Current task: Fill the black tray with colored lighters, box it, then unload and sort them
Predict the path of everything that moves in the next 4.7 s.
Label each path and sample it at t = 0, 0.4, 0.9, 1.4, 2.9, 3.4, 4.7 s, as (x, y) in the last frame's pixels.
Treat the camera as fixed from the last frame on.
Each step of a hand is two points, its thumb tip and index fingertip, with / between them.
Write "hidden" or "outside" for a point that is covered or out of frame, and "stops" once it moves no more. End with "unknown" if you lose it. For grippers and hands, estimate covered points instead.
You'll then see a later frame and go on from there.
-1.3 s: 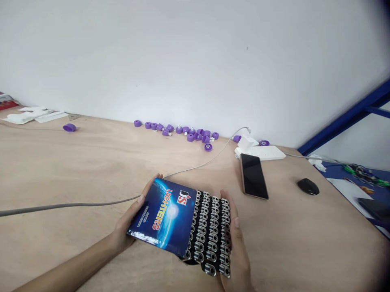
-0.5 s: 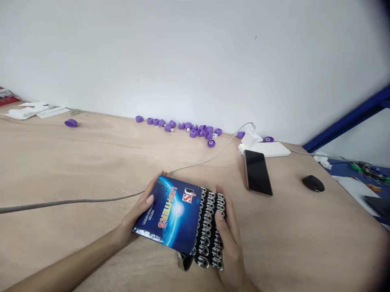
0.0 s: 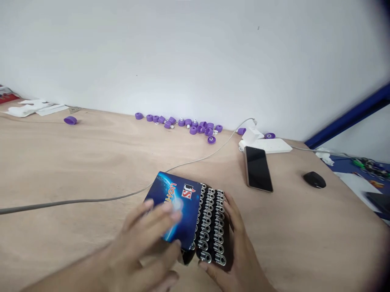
blue cardboard lighter box: (170, 209) (171, 208) (169, 210) (169, 211) (174, 202) (172, 200) (171, 206)
right hand: (203, 257)/(226, 205) (202, 256)/(227, 204) (213, 255)/(227, 194) (218, 249)/(203, 213) (212, 188)/(204, 187) (211, 188)/(201, 181) (230, 214)/(227, 197)

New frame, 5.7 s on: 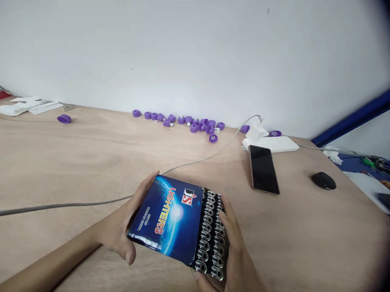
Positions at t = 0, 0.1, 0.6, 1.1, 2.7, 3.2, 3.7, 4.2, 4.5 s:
blue cardboard lighter box: (167, 218) (167, 219) (168, 215) (170, 207) (171, 208) (172, 211) (172, 209) (169, 215) (167, 213)
left hand: (137, 265)/(158, 172) (138, 267)/(157, 173) (150, 269)/(163, 185) (184, 254)/(200, 269) (171, 263)/(203, 261) (188, 268)/(208, 269) (183, 260)/(200, 279) (168, 220)/(181, 204) (142, 191)/(156, 172)
right hand: (200, 260)/(222, 212) (198, 256)/(227, 205) (196, 254)/(224, 196) (194, 253)/(222, 198) (193, 253)/(220, 198) (191, 254)/(220, 198) (192, 254)/(220, 198) (196, 262)/(225, 196) (227, 243)/(223, 222)

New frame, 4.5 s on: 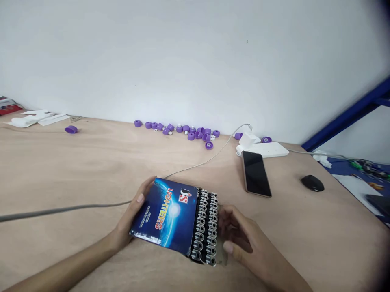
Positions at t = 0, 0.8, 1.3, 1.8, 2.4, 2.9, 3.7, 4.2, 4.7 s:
left hand: (143, 193)/(156, 176) (150, 191)/(159, 176) (146, 193)/(159, 176) (148, 193)/(159, 175) (152, 195)/(159, 175) (153, 195)/(160, 175) (152, 195)/(159, 175) (143, 191)/(159, 176) (142, 195)/(158, 179)
right hand: (219, 239)/(216, 221) (202, 215)/(191, 214) (206, 258)/(202, 258) (197, 267)/(205, 272) (198, 266)/(192, 258) (203, 239)/(204, 243) (208, 206)/(196, 199) (214, 206)/(202, 193) unknown

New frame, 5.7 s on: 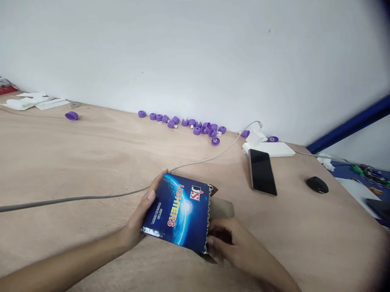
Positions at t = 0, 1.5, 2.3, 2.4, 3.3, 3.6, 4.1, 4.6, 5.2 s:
blue cardboard lighter box: (178, 212) (176, 210) (224, 210) (226, 212) (227, 210) (229, 209) (226, 209) (226, 208) (227, 212)
black tray filled with colored lighters: (208, 219) (205, 218) (224, 203) (227, 206) stops
left hand: (152, 188)/(166, 172) (163, 186)/(167, 172) (211, 228)/(197, 187) (202, 227)/(193, 188) (185, 221)/(201, 218) (189, 224)/(199, 207) (191, 221)/(209, 200) (201, 224)/(214, 196) (200, 227)/(213, 200)
right hand: (204, 246)/(204, 250) (224, 222)/(230, 233) (259, 161)/(256, 148) (276, 186)/(273, 163) (271, 234)/(252, 186) (271, 237)/(257, 184) (249, 233)/(245, 211) (239, 234)/(239, 200) (239, 235)/(246, 203)

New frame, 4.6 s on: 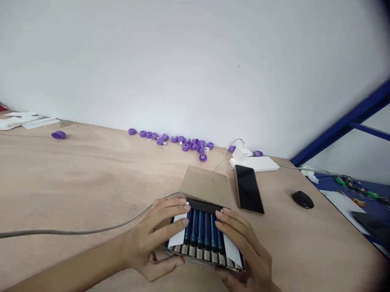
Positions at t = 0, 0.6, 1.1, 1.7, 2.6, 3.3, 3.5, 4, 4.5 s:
left hand: (178, 255)/(190, 221) (177, 259)/(189, 226) (174, 259)/(187, 233) (195, 194)/(203, 174) (191, 262)/(215, 226) (190, 271)/(220, 230) (191, 270)/(221, 231) (190, 257)/(224, 236) (177, 257)/(213, 238)
right hand: (218, 265)/(218, 224) (218, 266)/(223, 228) (223, 263)/(228, 246) (229, 263)/(228, 244) (235, 256)/(246, 247) (237, 255)/(248, 280) (236, 254)/(246, 278) (234, 254)/(244, 281) (235, 258)/(245, 284)

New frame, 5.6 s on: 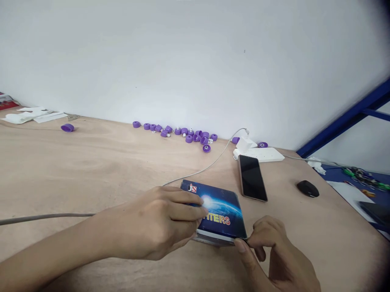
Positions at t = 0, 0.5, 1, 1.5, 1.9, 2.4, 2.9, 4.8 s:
blue cardboard lighter box: (211, 213) (211, 212) (209, 211) (210, 214) (211, 214) (211, 215) (209, 215) (206, 203)
left hand: (201, 231)/(203, 245) (202, 228)/(207, 242) (209, 240)/(208, 243) (196, 239)/(222, 204) (198, 233)/(229, 216) (198, 235)/(221, 207) (209, 203)/(216, 189) (181, 226)/(180, 184)
right hand: (239, 236)/(252, 259) (246, 238)/(256, 255) (237, 245)/(234, 241) (224, 237)/(219, 224) (223, 235)/(218, 239) (221, 236)/(217, 233) (217, 235)/(216, 226) (213, 219)/(211, 209)

